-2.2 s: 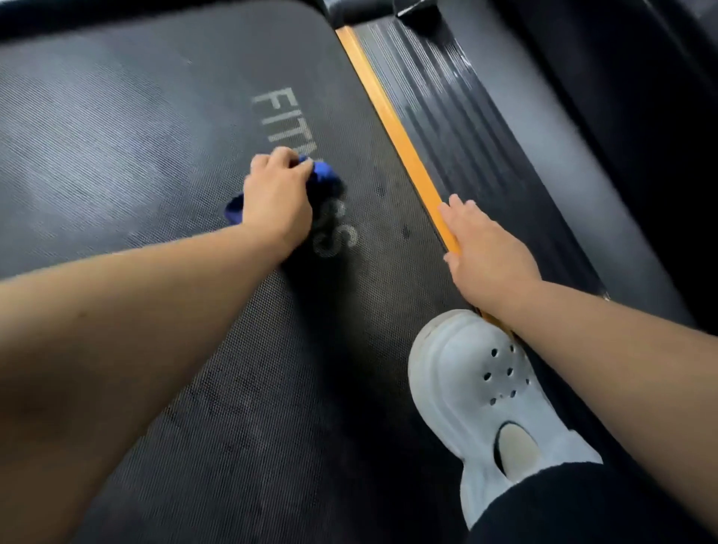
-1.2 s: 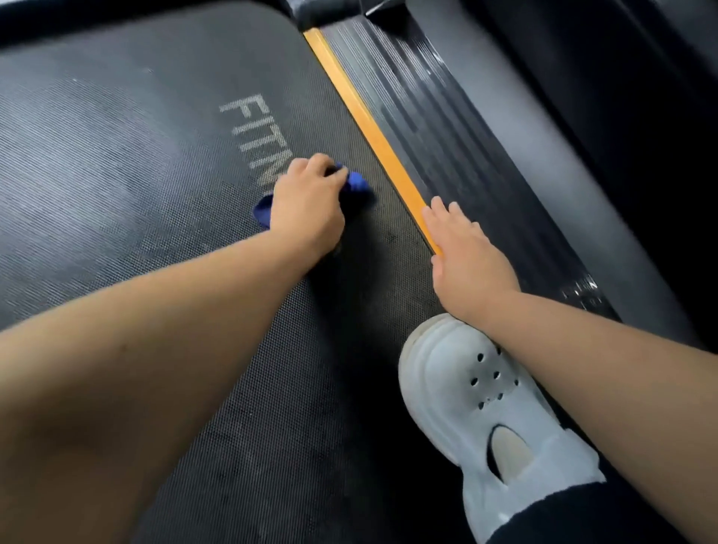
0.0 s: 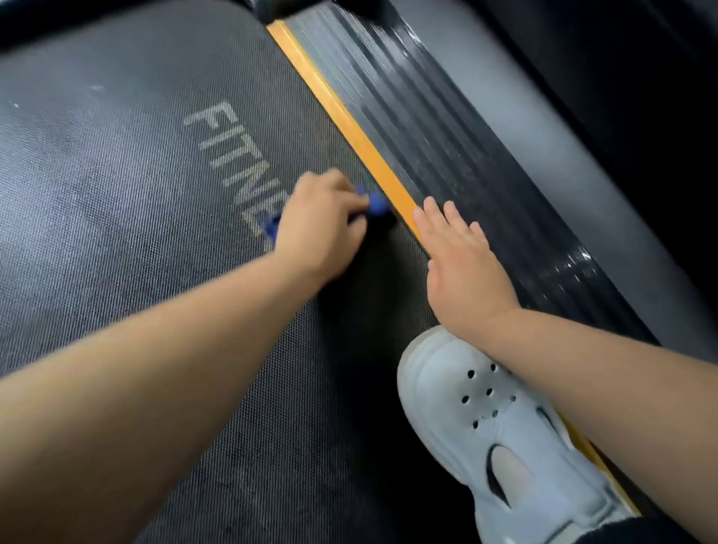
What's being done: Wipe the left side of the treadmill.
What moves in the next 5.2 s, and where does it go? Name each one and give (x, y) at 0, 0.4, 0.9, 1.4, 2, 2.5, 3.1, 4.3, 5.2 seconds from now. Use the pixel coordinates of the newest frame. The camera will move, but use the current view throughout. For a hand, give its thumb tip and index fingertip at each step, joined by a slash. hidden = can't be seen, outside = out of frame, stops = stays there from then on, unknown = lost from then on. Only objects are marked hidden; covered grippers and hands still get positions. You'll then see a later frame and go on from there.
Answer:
blue cleaning cloth: (368, 204) (333, 147) (307, 167) (311, 313) (302, 276) (353, 313) (347, 205) (397, 304) (351, 300)
left hand: (358, 214)/(362, 204) (328, 153)/(332, 144) (297, 179)/(296, 161) (253, 387)/(224, 289) (251, 390)/(230, 283) (299, 426)/(237, 325) (297, 430)/(239, 321) (298, 455)/(255, 360) (255, 482)/(193, 390)
right hand: (439, 260)/(418, 204) (436, 256)/(417, 203) (431, 261)/(415, 205) (372, 309)/(357, 247) (297, 282)/(300, 249) (372, 301)/(330, 261) (374, 191)/(350, 179) (418, 301)/(403, 283) (371, 309)/(350, 284)

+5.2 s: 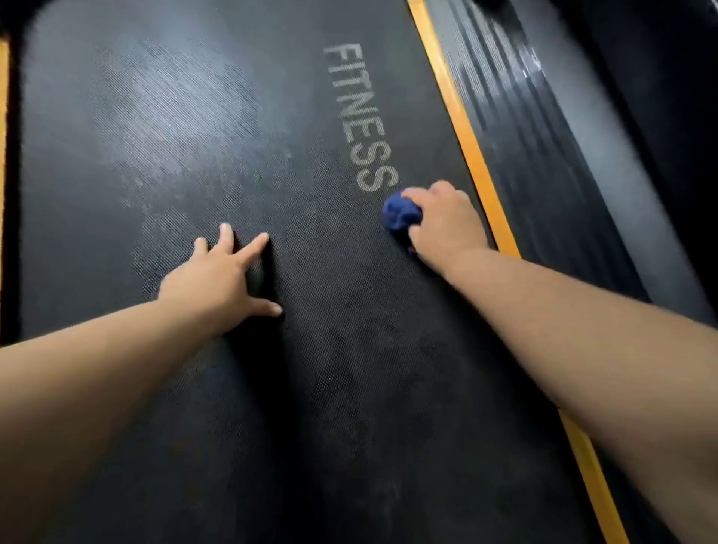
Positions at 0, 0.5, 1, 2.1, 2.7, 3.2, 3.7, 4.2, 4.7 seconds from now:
blue cleaning cloth: (403, 213) (372, 214) (353, 194) (193, 298) (179, 310) (141, 304) (134, 278) (114, 259) (89, 240)
left hand: (286, 312)/(266, 231) (263, 305)/(241, 236) (245, 311)/(234, 239) (187, 363)/(131, 290) (120, 385)/(70, 302) (120, 383)/(70, 301) (120, 382)/(70, 301) (32, 419)/outside outside
right hand: (417, 222)/(407, 200) (380, 225)/(370, 201) (356, 203)/(351, 175) (203, 309)/(190, 288) (194, 315)/(169, 300) (154, 303)/(120, 286) (147, 272)/(117, 262) (128, 261)/(111, 249) (111, 256)/(86, 221)

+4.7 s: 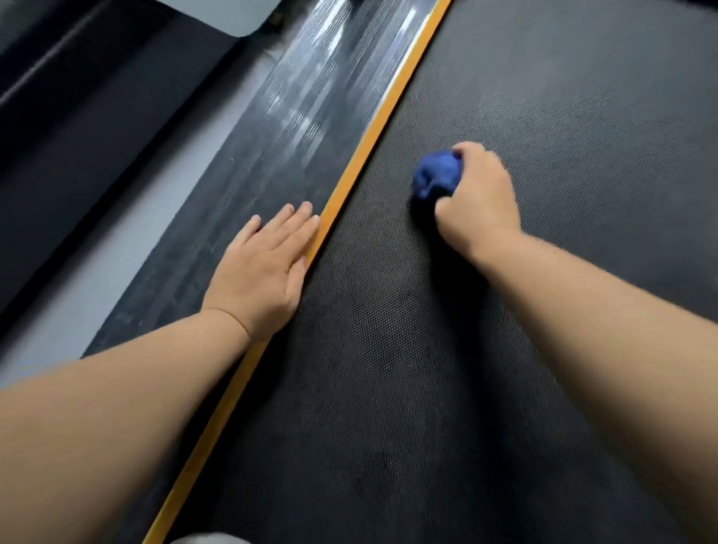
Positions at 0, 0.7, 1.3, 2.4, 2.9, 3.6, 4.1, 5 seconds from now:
blue cleaning cloth: (439, 176) (325, 283) (337, 253) (354, 256) (359, 270) (254, 417) (303, 443) (368, 398)
left hand: (304, 255)/(315, 215) (291, 254)/(302, 218) (269, 280)/(265, 228) (253, 340)/(267, 263) (257, 338)/(268, 260) (258, 335)/(268, 259) (253, 335)/(292, 279) (302, 383)/(329, 307)
right hand: (446, 200)/(445, 158) (349, 297)/(322, 273) (361, 260)/(341, 247) (368, 260)/(358, 256) (379, 285)/(367, 280) (280, 450)/(275, 432) (329, 463)/(314, 439) (369, 436)/(376, 389)

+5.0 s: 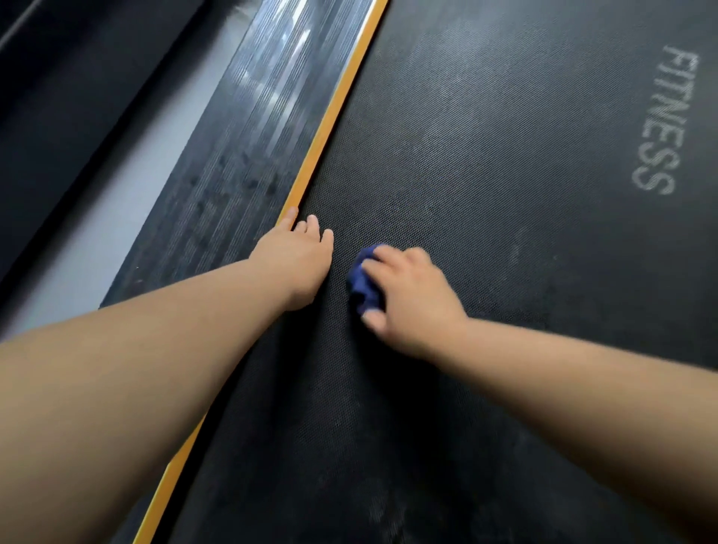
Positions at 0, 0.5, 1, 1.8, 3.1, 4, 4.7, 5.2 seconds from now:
blue cleaning cloth: (367, 283) (396, 285) (430, 281) (515, 263) (513, 320) (606, 316) (657, 349) (674, 336)
left hand: (311, 281)/(328, 218) (346, 299)/(358, 219) (345, 298)/(356, 220) (408, 323)/(430, 245) (437, 315)/(473, 240) (436, 316)/(472, 240) (487, 329)/(535, 256) (486, 326)/(531, 261)
right hand: (370, 307)/(373, 278) (407, 283)/(402, 268) (434, 292)/(432, 266) (526, 280)/(525, 260) (504, 336)/(519, 307) (569, 337)/(610, 314) (666, 362)/(670, 348) (682, 347)/(680, 337)

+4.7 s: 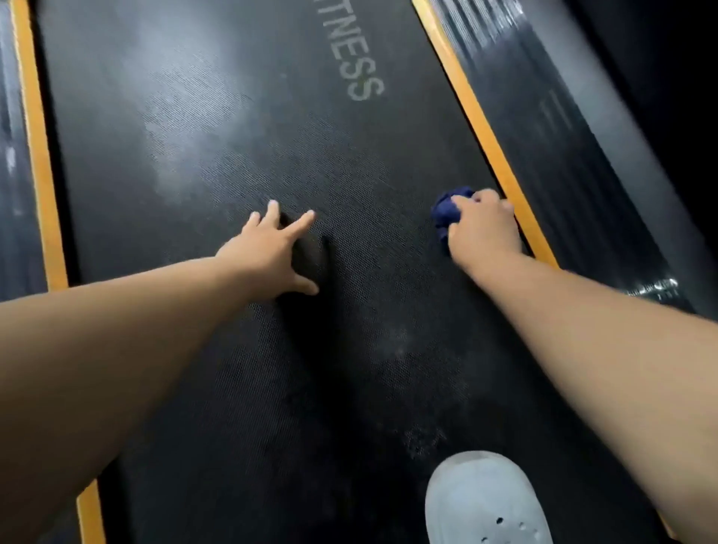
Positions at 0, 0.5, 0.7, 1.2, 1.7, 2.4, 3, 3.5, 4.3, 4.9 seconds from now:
blue cleaning cloth: (449, 214) (454, 196) (370, 268) (334, 229) (400, 196) (410, 179) (470, 195) (494, 215) (474, 165) (499, 214)
left hand: (316, 295)/(313, 211) (324, 290)/(322, 215) (326, 290)/(323, 214) (325, 291)/(320, 212) (400, 228)/(379, 152) (413, 190)/(407, 174) (469, 208)/(464, 181) (486, 230)/(495, 205) (467, 179)/(477, 153) (501, 227)/(503, 200)
right hand: (457, 220)/(457, 206) (462, 201)/(460, 193) (385, 290)/(376, 276) (347, 251)/(337, 237) (492, 223)/(497, 171) (533, 249)/(542, 210) (531, 252)/(541, 211) (534, 251)/(542, 212) stops

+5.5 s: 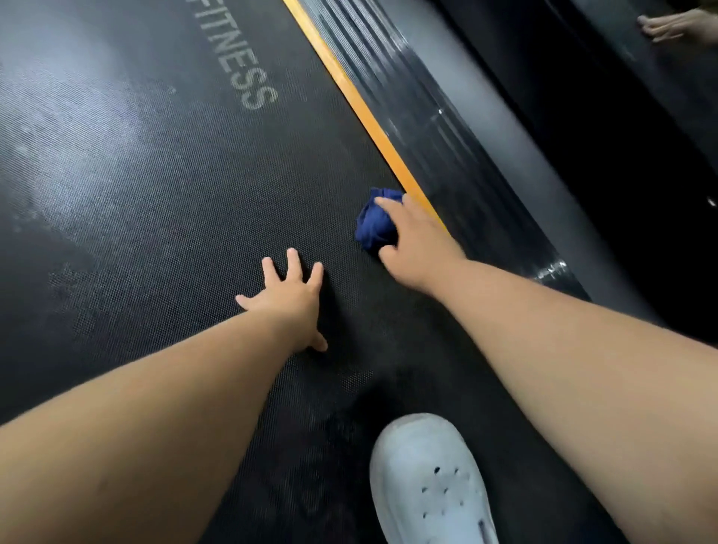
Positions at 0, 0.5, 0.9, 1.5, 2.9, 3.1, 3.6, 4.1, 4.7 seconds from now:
blue cleaning cloth: (379, 222) (381, 229) (373, 230) (378, 221) (301, 281) (322, 238) (304, 239) (252, 256) (223, 297)
left hand: (331, 350)/(321, 260) (340, 349)/(306, 258) (336, 346)/(306, 258) (308, 375)/(250, 299) (220, 385)/(186, 309) (220, 385)/(169, 313) (207, 395)/(140, 333) (181, 408)/(139, 334) (160, 426)/(79, 369)
right hand: (387, 247)/(383, 197) (404, 260)/(385, 226) (394, 229)/(375, 208) (394, 228)/(388, 209) (310, 282)/(300, 269) (326, 240)/(325, 218) (306, 250)/(300, 225) (257, 262)/(254, 239) (229, 315)/(226, 281)

